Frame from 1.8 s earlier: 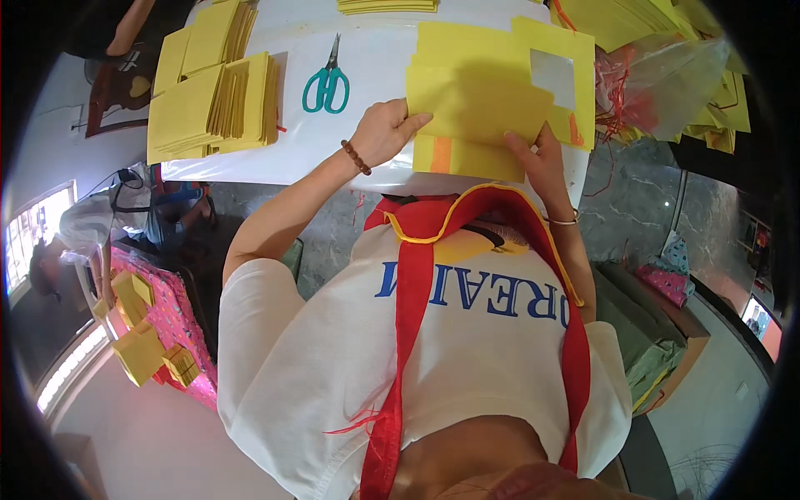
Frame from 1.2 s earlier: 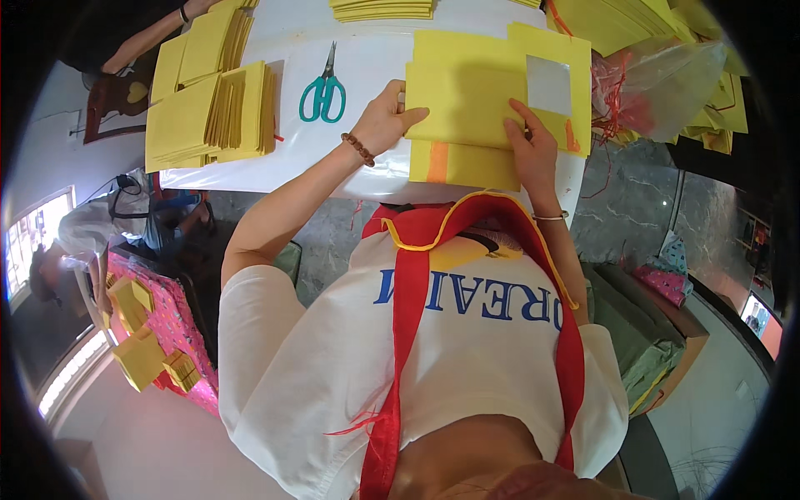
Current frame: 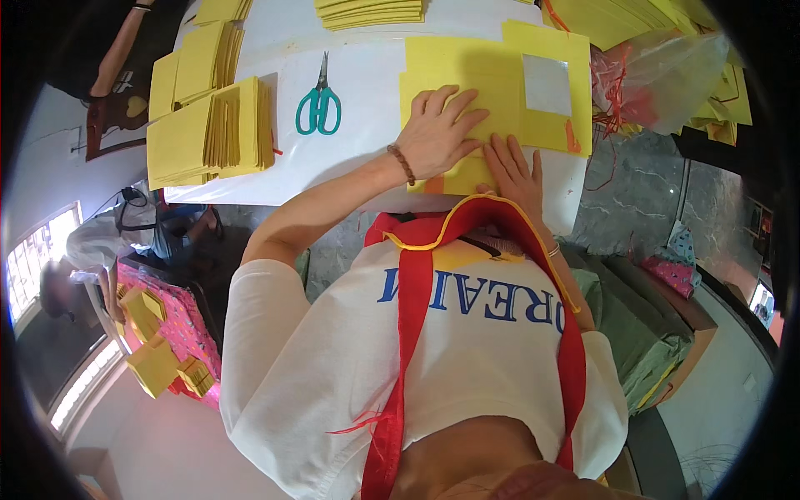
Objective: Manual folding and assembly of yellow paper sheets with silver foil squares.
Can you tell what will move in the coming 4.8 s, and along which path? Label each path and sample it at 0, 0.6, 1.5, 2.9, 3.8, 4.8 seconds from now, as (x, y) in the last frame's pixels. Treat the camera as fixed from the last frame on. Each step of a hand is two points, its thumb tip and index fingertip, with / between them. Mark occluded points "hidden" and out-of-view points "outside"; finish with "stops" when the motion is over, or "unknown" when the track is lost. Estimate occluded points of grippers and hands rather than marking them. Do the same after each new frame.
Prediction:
yellow paper sheet with silver foil square: (462, 115) (461, 110) outside hidden hidden hidden
yellow paper sheet with silver foil square: hidden (469, 168) (469, 168) (463, 118) stops
left hand: (474, 146)/(483, 111) (452, 131)/(473, 103) (363, 11)/outside (420, 187)/(436, 161) (415, 163)/(421, 159) (416, 153)/(417, 153)
right hand: (477, 184)/(487, 147) (554, 138)/(534, 122) (542, 145)/(523, 139) (515, 151)/(509, 141) (536, 142)/(511, 141) (509, 156)/(511, 140)

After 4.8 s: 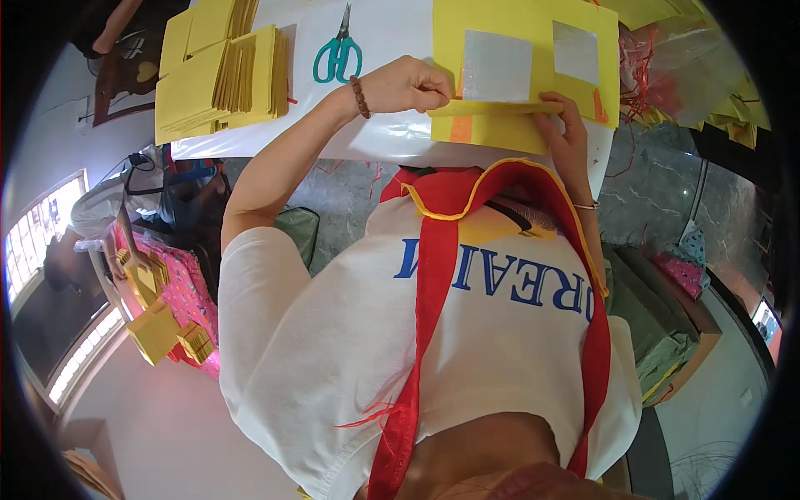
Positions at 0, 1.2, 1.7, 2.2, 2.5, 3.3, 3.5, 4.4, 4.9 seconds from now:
yellow paper sheet with silver foil square: (494, 69) (496, 70) (492, 69) (491, 73) (491, 72) outside outside outside outside
left hand: (442, 102)/(442, 104) (442, 82)/(439, 58) (444, 75)/(425, 30) (507, 104)/(514, 66) (505, 108)/(515, 69) (459, 26)/(488, 3) outside outside outside
right hand: (537, 117)/(540, 101) (538, 97)/(545, 77) (530, 96)/(538, 77) (529, 98)/(537, 77) (517, 120)/(536, 88) (570, 129)/(565, 105) (562, 126)/(554, 109) (545, 128)/(546, 109) (541, 126)/(545, 105)

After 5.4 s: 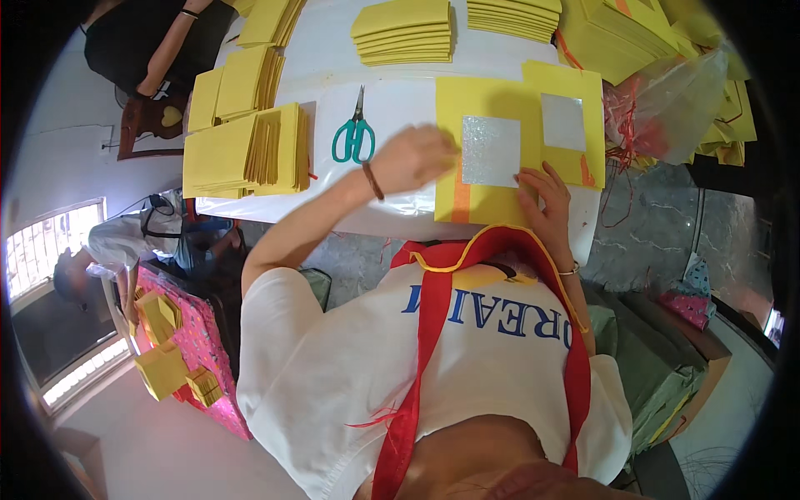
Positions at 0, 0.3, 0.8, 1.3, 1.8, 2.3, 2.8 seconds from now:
yellow paper sheet with silver foil square: (489, 150) (489, 150) (487, 151) (488, 151) (488, 150) (489, 144) (490, 167)
left hand: (448, 171)/(455, 156) (453, 226)/(466, 200) (449, 220)/(460, 174) (449, 201)/(447, 196) (445, 194)/(444, 192) (442, 188)/(443, 187) (436, 182)/(459, 168)
right hand: (521, 194)/(521, 178) (526, 190)/(524, 177) (535, 176)/(525, 168) (541, 174)/(526, 168) (543, 172)/(527, 165) (525, 190)/(527, 167) (526, 197)/(532, 175)

